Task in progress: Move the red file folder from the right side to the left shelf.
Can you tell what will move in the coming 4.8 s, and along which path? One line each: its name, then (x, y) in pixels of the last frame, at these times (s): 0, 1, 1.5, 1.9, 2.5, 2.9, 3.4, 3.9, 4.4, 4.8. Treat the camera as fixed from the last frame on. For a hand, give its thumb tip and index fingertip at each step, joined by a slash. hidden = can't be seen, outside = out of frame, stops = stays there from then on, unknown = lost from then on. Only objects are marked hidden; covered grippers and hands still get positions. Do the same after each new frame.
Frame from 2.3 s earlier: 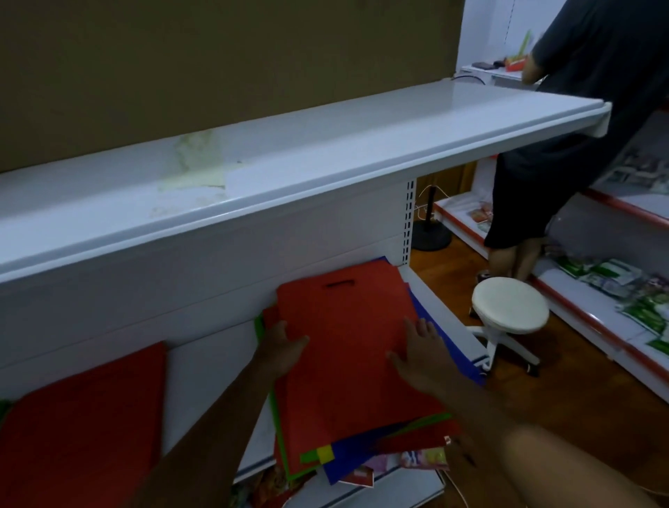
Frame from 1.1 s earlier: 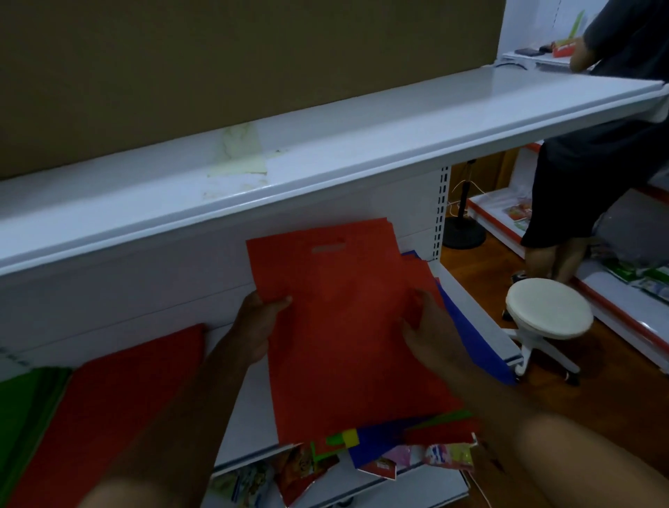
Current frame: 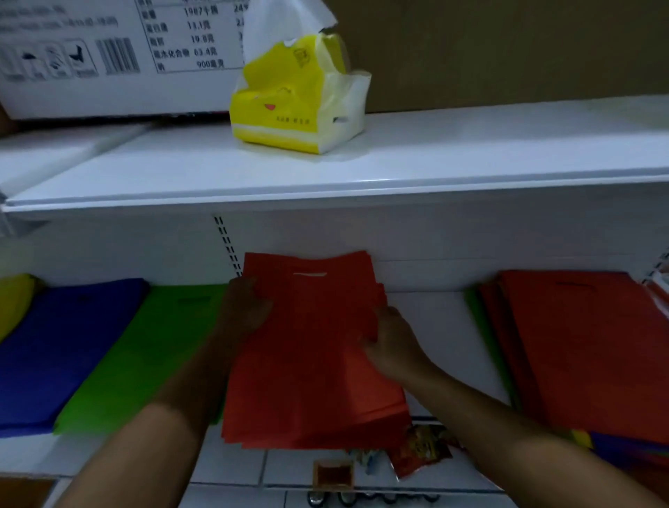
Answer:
red flat bag with handle slot: (311, 346) (332, 341) (332, 341) (332, 341) (332, 341) (332, 341) (332, 341) hidden hidden hidden
red flat bag with handle slot: (591, 351) (591, 351) (591, 351) (591, 351) (591, 352) (590, 363) (519, 308) (343, 324) (319, 361) (319, 362)
left hand: (269, 295)/(273, 290) (326, 308)/(311, 290) (516, 269)/(495, 248) (564, 308)/(531, 282) (535, 318)/(500, 297) (525, 313)/(522, 305) (458, 278)/(460, 270) (283, 277)/(282, 263) (290, 334)/(290, 325) (297, 333)/(295, 328)
right hand: (358, 330)/(362, 300) (398, 349)/(415, 317) (566, 332)/(584, 297) (647, 354)/outside (629, 354)/(645, 335) (627, 358)/(643, 330) (573, 323)/(573, 286) (401, 318)/(394, 288) (358, 352)/(360, 335) (357, 356)/(366, 327)

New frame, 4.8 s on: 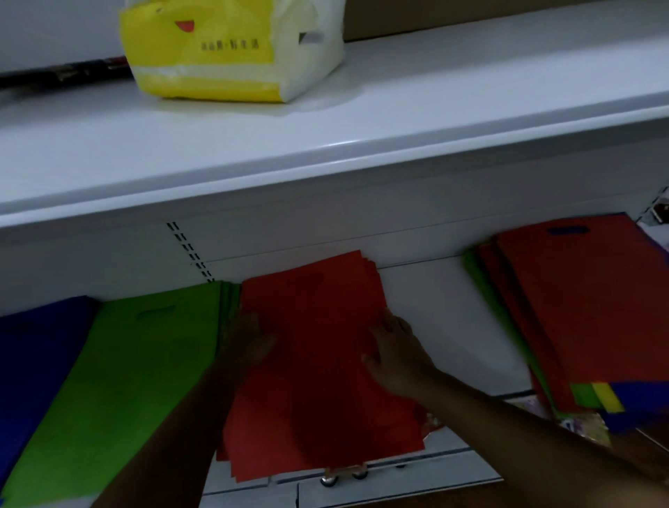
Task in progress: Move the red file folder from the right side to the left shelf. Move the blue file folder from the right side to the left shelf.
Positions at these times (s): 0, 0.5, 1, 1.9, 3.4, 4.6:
red flat bag with handle slot: (317, 367) (342, 343) (342, 343) (342, 343) hidden hidden
red flat bag with handle slot: (596, 299) (596, 299) (596, 299) (571, 302) (320, 365) (347, 316)
blue flat bag with handle slot: hidden (651, 305) (651, 305) (651, 305) (651, 305) (562, 317)
left hand: (285, 333)/(282, 328) (408, 248)/(382, 220) (587, 259)/(553, 235) (553, 264)/(559, 251) (290, 336)/(267, 312) (559, 287)/(514, 263)
right hand: (359, 350)/(362, 313) (462, 308)/(476, 264) (665, 301)/outside (636, 306)/(654, 272) (356, 349)/(368, 305) (660, 319)/outside

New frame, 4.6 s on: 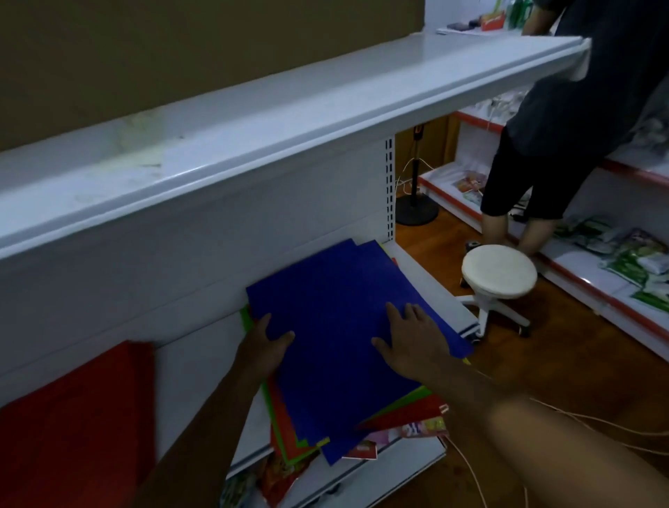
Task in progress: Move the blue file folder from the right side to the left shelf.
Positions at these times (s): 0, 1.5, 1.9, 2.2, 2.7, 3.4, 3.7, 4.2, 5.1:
blue flat bag with handle slot: (340, 340) outside outside outside outside outside stops
blue flat bag with handle slot: hidden (315, 356) (315, 356) (315, 356) (315, 356) (315, 356) (315, 356) (315, 356) (329, 345)
left hand: (294, 328)/(268, 310) outside outside outside outside outside outside (111, 392)/(128, 349) (289, 321)/(260, 299)
right hand: (372, 334)/(390, 298) outside outside outside outside outside outside (184, 446)/(233, 379) (360, 338)/(385, 305)

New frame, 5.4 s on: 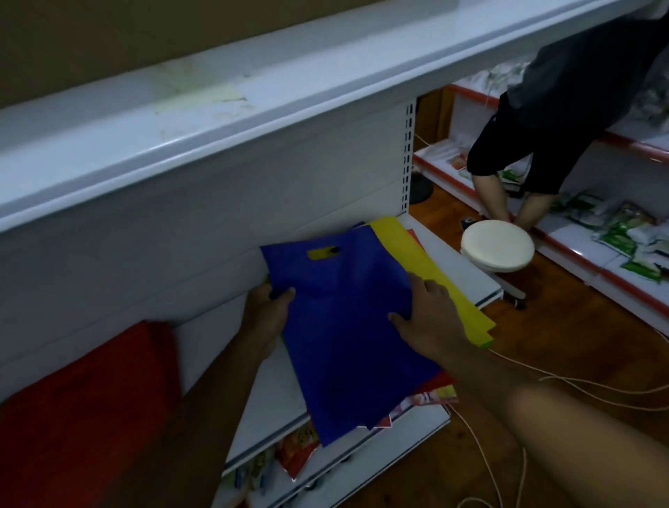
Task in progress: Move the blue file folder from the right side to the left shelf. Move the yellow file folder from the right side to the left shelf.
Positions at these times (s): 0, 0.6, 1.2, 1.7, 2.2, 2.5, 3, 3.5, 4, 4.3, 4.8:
blue flat bag with handle slot: (350, 330) (147, 404) outside outside outside outside stops
yellow flat bag with handle slot: (434, 278) (434, 278) (434, 278) (434, 278) (434, 278) (434, 278) (434, 278) (434, 278) (370, 310) (363, 313) (361, 317)
left hand: (293, 285)/(292, 276) outside/(9, 364) outside outside outside outside outside (251, 365)/(241, 319) (319, 297)/(305, 275) (314, 299)/(296, 283) (297, 304)/(273, 290)
right hand: (386, 309)/(408, 267) (206, 353)/(191, 305) outside outside outside outside outside (329, 440)/(366, 379) (401, 319)/(426, 285) (398, 310)/(417, 277) (399, 302)/(410, 275)

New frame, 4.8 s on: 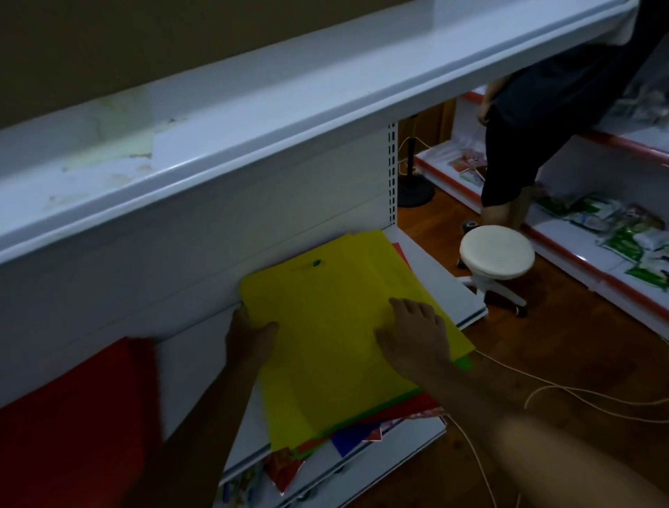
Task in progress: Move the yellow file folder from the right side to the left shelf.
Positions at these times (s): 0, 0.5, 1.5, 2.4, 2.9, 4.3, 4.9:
yellow flat bag with handle slot: (340, 337) (334, 348) (192, 413) outside outside outside outside
left hand: (276, 322)/(253, 307) (269, 330)/(259, 323) (100, 391)/(66, 356) unknown
right hand: (378, 323)/(391, 293) (382, 332)/(383, 302) (258, 354)/(246, 322) outside outside outside outside

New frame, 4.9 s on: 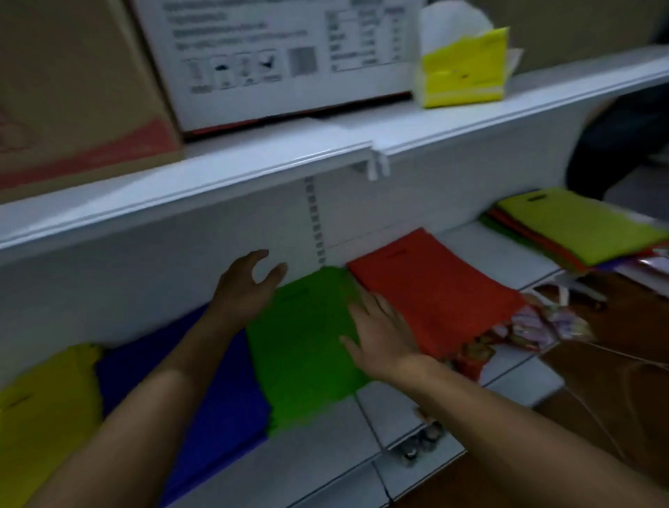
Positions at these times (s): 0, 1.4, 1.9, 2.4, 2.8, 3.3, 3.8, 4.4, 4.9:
yellow flat bag with handle slot: (575, 223) (575, 223) (560, 227) (561, 230) (534, 213) (432, 272) (271, 393) outside outside
left hand: (285, 260)/(269, 245) (542, 211)/(520, 209) (532, 219)/(513, 216) (527, 206)/(515, 203) (496, 195)/(486, 196) (378, 242)/(374, 236) (150, 400)/(134, 373) outside outside
right hand: (341, 330)/(348, 287) (611, 221)/(621, 208) (601, 219)/(600, 210) (598, 222)/(602, 207) (578, 208)/(579, 183) (470, 248)/(457, 232) (305, 338)/(284, 316) (67, 448)/(61, 417) (47, 451)/(65, 404)

